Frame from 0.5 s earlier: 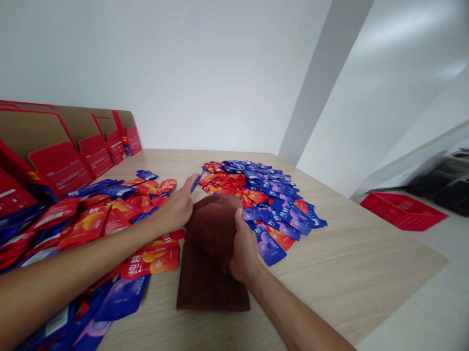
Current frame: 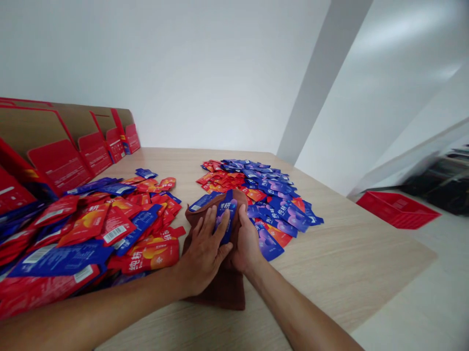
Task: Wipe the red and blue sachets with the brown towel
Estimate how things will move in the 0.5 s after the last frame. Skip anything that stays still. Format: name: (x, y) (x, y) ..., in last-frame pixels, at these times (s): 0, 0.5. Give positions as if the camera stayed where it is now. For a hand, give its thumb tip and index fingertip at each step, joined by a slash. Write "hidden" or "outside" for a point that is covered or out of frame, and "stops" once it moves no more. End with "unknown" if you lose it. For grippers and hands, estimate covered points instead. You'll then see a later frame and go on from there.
blue sachet: (226, 216) (215, 197)
left hand: (229, 242)/(229, 213) (223, 214)/(218, 190)

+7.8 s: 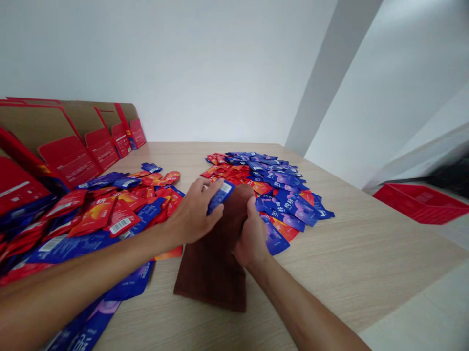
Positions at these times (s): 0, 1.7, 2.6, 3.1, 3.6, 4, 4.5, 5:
brown towel: (215, 252) (212, 263) (210, 257) (208, 253) (212, 263) (214, 271) (207, 262) (214, 270)
blue sachet: (219, 196) (226, 209) (223, 187) (196, 186) (222, 214) (228, 204) (208, 189) (221, 217)
left hand: (220, 202)/(223, 180) (222, 206)/(222, 196) (221, 195)/(221, 177) (199, 179)/(203, 189) (219, 208)/(222, 193) (229, 215)/(226, 193) (213, 187)/(214, 189) (219, 202)/(213, 199)

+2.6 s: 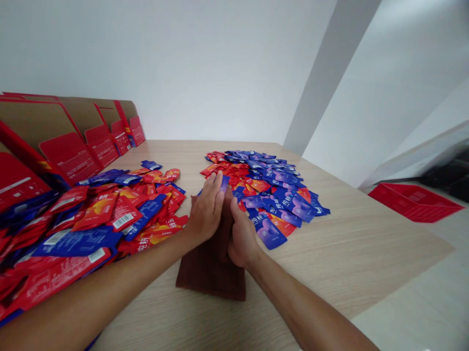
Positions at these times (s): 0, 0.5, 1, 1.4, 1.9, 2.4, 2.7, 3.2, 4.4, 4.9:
brown towel: (211, 251) (209, 247) (213, 257) (215, 264) (209, 254) (215, 263) (222, 270) (213, 260) (191, 257) (202, 259)
blue sachet: (224, 184) (198, 182) (223, 210) (228, 201) (209, 186) (222, 213) (232, 207) (212, 184) (130, 175) hidden
blue sachet: hidden hidden hidden hidden hidden hidden hidden hidden (199, 191) (220, 189)
left hand: (222, 191)/(222, 174) (200, 176)/(204, 186) (220, 204)/(223, 189) (230, 211)/(226, 190) (214, 184)/(215, 186) (220, 199)/(214, 196) (233, 214)/(233, 198) (215, 190)/(211, 177) (141, 159)/(133, 165) (218, 196)/(212, 191)

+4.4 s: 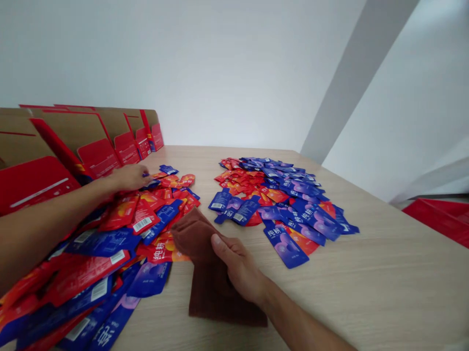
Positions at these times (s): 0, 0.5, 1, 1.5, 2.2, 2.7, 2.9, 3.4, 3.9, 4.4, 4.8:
brown towel: (210, 271) (221, 273) (219, 271) (219, 275) (223, 292) (197, 330) (199, 323) (256, 303) (318, 327) (228, 317) (232, 320)
blue sachet: (219, 201) (238, 199) (236, 196) (231, 190) hidden hidden hidden hidden (53, 276) (110, 257) (143, 255)
left hand: (161, 163)/(154, 169) (233, 204)/(226, 197) unknown
right hand: (213, 232)/(194, 258) (214, 237)/(192, 260) (213, 235)/(193, 257) (219, 229)/(205, 237) (205, 240)/(203, 227) (198, 237)/(201, 212) (212, 222)/(215, 206) (283, 221)/(279, 208) (330, 271)/(316, 232) (231, 264)/(239, 249) (233, 278)/(234, 270)

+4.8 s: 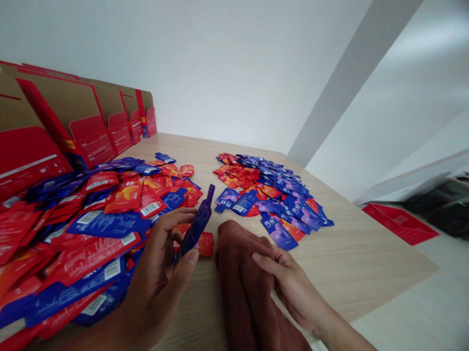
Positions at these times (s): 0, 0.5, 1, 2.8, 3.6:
brown towel: (248, 288) (296, 201) (228, 290) (284, 277) (271, 280)
blue sachet: (196, 225) (188, 214) (190, 222) (183, 227) (183, 227)
left hand: (191, 242)/(193, 215) (182, 231)/(181, 209) (187, 234)/(192, 219) (222, 283)/(231, 302) (255, 331)/(267, 306)
right hand: (250, 253)/(244, 250) (282, 217)/(258, 205) (243, 339)/(228, 311) unknown

